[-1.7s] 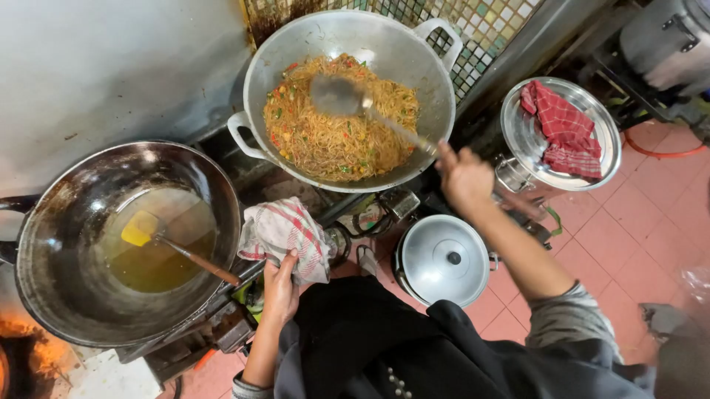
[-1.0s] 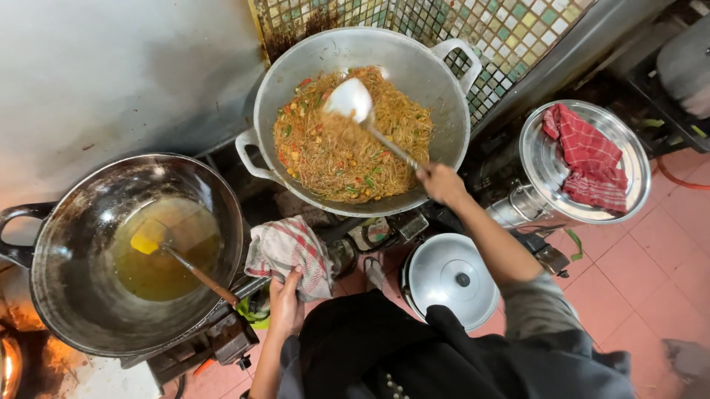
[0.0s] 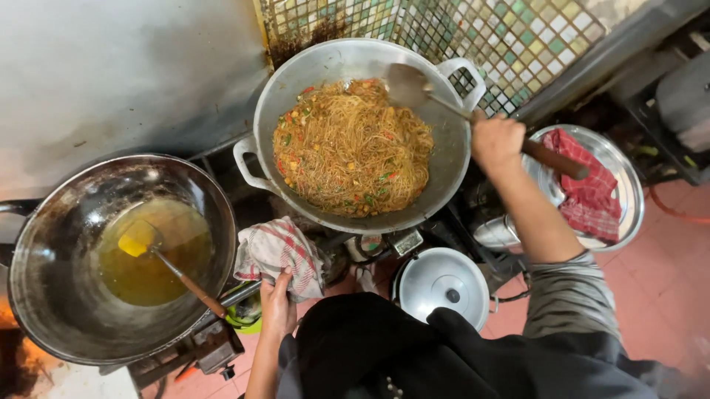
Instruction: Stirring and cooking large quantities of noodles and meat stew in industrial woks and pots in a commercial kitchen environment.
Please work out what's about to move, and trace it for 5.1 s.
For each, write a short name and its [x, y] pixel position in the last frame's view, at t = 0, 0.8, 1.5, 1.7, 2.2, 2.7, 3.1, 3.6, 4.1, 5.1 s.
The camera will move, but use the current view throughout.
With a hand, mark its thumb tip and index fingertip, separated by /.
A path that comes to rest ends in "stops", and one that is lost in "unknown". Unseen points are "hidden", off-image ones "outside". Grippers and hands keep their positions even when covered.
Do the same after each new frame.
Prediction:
long metal spatula with dark wooden handle: [479, 122] [375, 73] [467, 41] [461, 32] [402, 80] [461, 91] [506, 81] [440, 108] [423, 131] [487, 135]
white cloth with red checks: [277, 257] [287, 260] [291, 231] [291, 238] [286, 249] [294, 235] [304, 222] [290, 243] [290, 244] [259, 276]
heap of fried noodles: [352, 147] [362, 156] [363, 153] [361, 150] [362, 149] [370, 142] [377, 136] [363, 149] [357, 154] [344, 172]
left hand: [287, 270]/[289, 261] [303, 266]/[297, 259] [306, 238]/[295, 227] [306, 244]/[297, 237] [302, 256]/[297, 250] [308, 243]/[302, 234] [318, 230]/[309, 219] [302, 251]/[294, 242] [302, 254]/[298, 245] [264, 293]/[267, 277]
right hand: [480, 124]/[481, 116] [370, 84]/[378, 71] [464, 51]/[468, 31] [448, 40]/[464, 34] [391, 88]/[403, 83] [452, 103]/[469, 90] [498, 90]/[518, 80] [425, 111]/[447, 117] [421, 132]/[432, 136] [483, 144]/[492, 147]

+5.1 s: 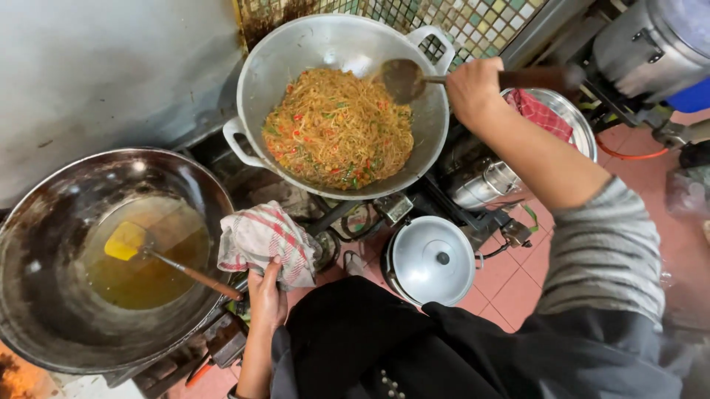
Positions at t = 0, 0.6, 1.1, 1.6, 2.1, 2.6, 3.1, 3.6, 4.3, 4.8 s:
long metal spatula with dark wooden handle: [466, 80] [436, 113] [403, 118] [424, 118] [435, 115] [425, 125] [444, 80] [452, 157] [404, 158] [417, 172]
white cloth with red checks: [267, 243] [281, 220] [303, 207] [292, 211] [274, 229] [256, 249] [253, 246] [278, 234] [291, 224] [291, 226]
heap of fried noodles: [338, 129] [341, 125] [335, 124] [338, 123] [338, 122] [326, 131] [315, 122] [340, 117] [332, 124] [332, 120]
left hand: [276, 258]/[275, 243] [292, 232]/[285, 221] [312, 219]/[309, 208] [304, 225]/[295, 210] [286, 246]/[279, 229] [268, 264]/[268, 250] [262, 261]/[262, 248] [286, 251]/[289, 242] [301, 238]/[296, 227] [300, 238]/[296, 228]
right hand: [463, 90]/[471, 91] [418, 115]/[440, 121] [397, 117]/[404, 125] [424, 120]/[430, 125] [435, 122]/[444, 118] [425, 133]/[436, 127] [439, 82]/[443, 74] [433, 163]/[455, 161] [393, 162]/[405, 166] [414, 176]/[420, 185]

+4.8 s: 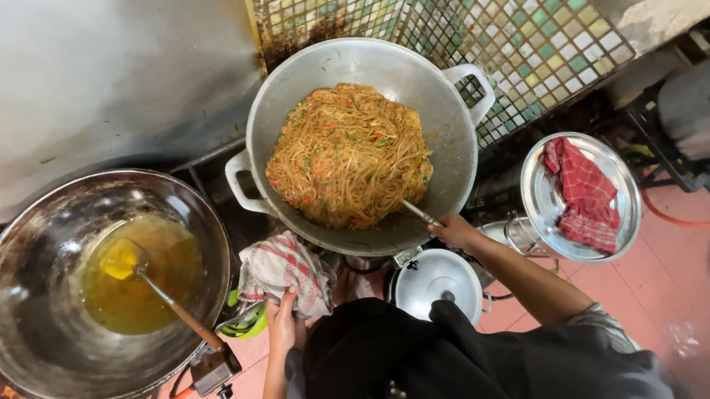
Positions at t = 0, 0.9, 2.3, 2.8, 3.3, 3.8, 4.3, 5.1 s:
long metal spatula with dark wooden handle: [430, 221] [461, 193] [426, 189] [419, 197] [460, 223] [450, 211] [471, 167] [425, 210]
white cloth with red checks: [285, 273] [283, 271] [285, 266] [294, 263] [303, 258] [287, 287] [260, 315] [263, 297]
heap of fried noodles: [348, 155] [345, 168] [357, 159] [348, 155] [353, 157] [347, 167] [334, 176] [346, 158]
left hand: [291, 289]/[290, 275] [289, 291]/[291, 271] [290, 284]/[290, 270] [304, 282]/[300, 265] [311, 277]/[307, 259] [297, 308]/[298, 288] [266, 335]/[269, 316] [266, 315]/[271, 303]
right hand: [427, 226]/[432, 235] [460, 205]/[475, 200] [416, 186]/[430, 189] [416, 196]/[420, 205] [457, 228]/[456, 228] [442, 220]/[446, 203] [462, 177]/[467, 162] [417, 217]/[430, 218]

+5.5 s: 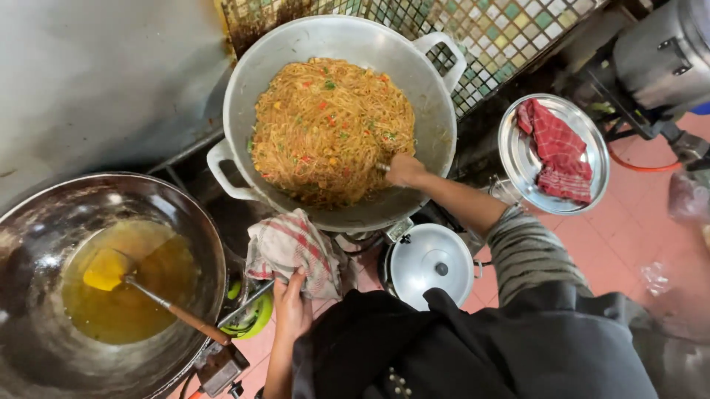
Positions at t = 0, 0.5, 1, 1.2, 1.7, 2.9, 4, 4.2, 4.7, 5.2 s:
long metal spatula with dark wooden handle: [393, 170] [404, 182] [436, 180] [441, 178] [422, 145] [493, 139] [405, 118] [395, 129] [417, 136] [420, 144]
white cloth with red checks: [292, 252] [285, 271] [289, 262] [292, 268] [289, 279] [285, 289] [293, 245] [301, 239] [298, 256] [265, 286]
heap of fried noodles: [333, 132] [330, 131] [327, 136] [331, 140] [340, 142] [339, 148] [336, 131] [329, 132] [334, 139] [323, 155]
left hand: [301, 272]/[299, 261] [296, 287]/[293, 273] [298, 280]/[295, 264] [301, 286]/[298, 267] [300, 298]/[296, 278] [291, 307]/[292, 292] [303, 263]/[298, 245] [313, 255]/[310, 242] [310, 271]/[308, 254] [278, 304]/[277, 285]
right hand: [389, 175]/[397, 176] [396, 188]/[407, 192] [430, 188]/[438, 183] [431, 184]/[439, 179] [425, 151]/[416, 126] [491, 141]/[495, 123] [398, 120]/[418, 129] [387, 132]/[404, 140] [408, 140]/[422, 142] [409, 154]/[424, 154]

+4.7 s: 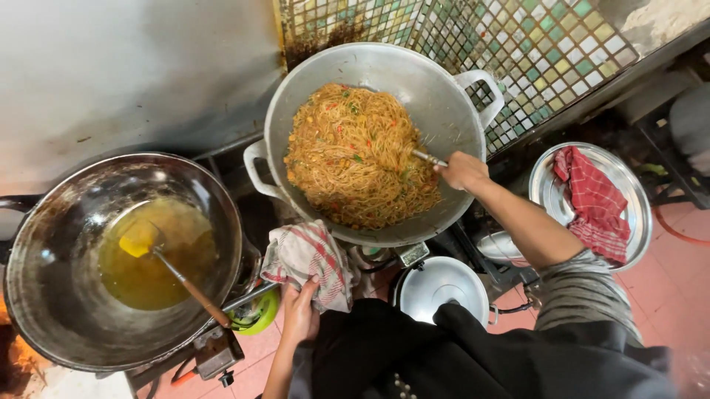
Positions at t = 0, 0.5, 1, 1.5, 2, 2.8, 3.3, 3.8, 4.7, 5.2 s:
long metal spatula with dark wooden handle: [442, 165] [442, 173] [410, 179] [378, 209] [436, 191] [474, 153] [492, 154] [425, 176] [442, 199] [450, 188]
white cloth with red checks: [306, 262] [270, 284] [260, 300] [257, 309] [255, 302] [277, 281] [298, 252] [296, 245] [304, 236] [284, 265]
heap of fried noodles: [359, 156] [345, 170] [334, 176] [328, 186] [335, 176] [359, 151] [359, 151] [360, 148] [357, 151] [353, 151]
left hand: [315, 278]/[317, 262] [279, 304]/[282, 286] [268, 321]/[273, 303] [262, 331]/[266, 305] [262, 323]/[265, 301] [281, 302]/[282, 286] [300, 272]/[305, 262] [299, 264]/[300, 249] [311, 252]/[311, 239] [289, 282]/[292, 268]
right hand: [433, 167]/[446, 172] [429, 181]/[445, 183] [411, 178]/[420, 188] [383, 203]/[399, 206] [437, 197]/[447, 192] [475, 164]/[466, 136] [483, 159]/[503, 156] [412, 175]/[430, 177] [439, 197]/[440, 206] [438, 190]/[448, 191]

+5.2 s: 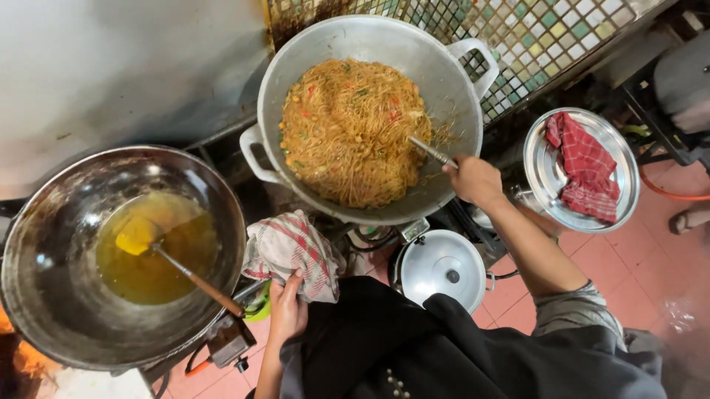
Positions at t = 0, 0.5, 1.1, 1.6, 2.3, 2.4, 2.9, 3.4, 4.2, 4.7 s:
long metal spatula with dark wooden handle: [455, 165] [446, 161] [516, 108] [423, 119] [475, 125] [487, 127] [509, 117] [490, 148] [481, 92] [414, 115]
white cloth with red checks: [292, 255] [265, 292] [291, 254] [330, 229] [322, 261] [318, 264] [314, 259] [328, 247] [316, 254] [322, 248]
heap of fried noodles: [354, 132] [347, 144] [356, 134] [359, 126] [369, 133] [372, 134] [362, 133] [362, 133] [354, 134] [346, 138]
left hand: [299, 272]/[300, 258] [272, 312]/[272, 293] [298, 272]/[298, 256] [339, 242]/[335, 231] [335, 278]/[326, 258] [331, 281]/[322, 262] [325, 277]/[318, 260] [341, 263]/[337, 245] [329, 267]/[324, 253] [336, 259]/[328, 245]
right hand: [443, 168]/[452, 168] [447, 171]/[450, 159] [503, 116]/[506, 113] [419, 118]/[429, 127] [471, 133]/[477, 128] [484, 136]/[488, 124] [504, 117]/[507, 117] [483, 154]/[485, 148] [473, 93]/[486, 93] [414, 117]/[415, 120]

